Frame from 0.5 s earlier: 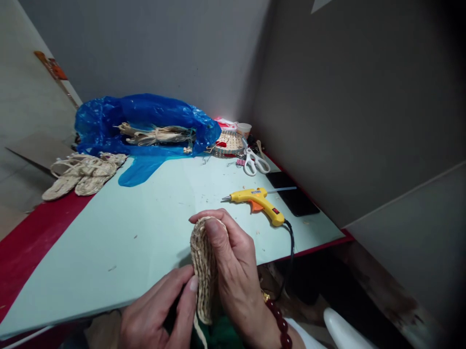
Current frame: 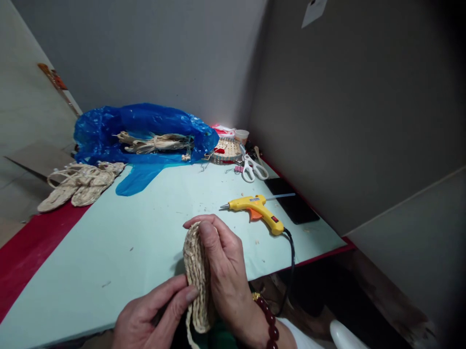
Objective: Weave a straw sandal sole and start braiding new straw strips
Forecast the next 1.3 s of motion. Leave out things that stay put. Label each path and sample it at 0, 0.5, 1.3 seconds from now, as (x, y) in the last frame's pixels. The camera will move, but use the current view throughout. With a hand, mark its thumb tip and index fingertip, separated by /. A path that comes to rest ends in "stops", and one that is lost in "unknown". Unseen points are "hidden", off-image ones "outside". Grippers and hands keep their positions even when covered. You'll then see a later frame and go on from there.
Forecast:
woven straw sandal sole with braid tail: (197, 275) (168, 245) (158, 240)
right hand: (202, 219)/(186, 231) (205, 249)/(202, 234) (204, 285)/(189, 281)

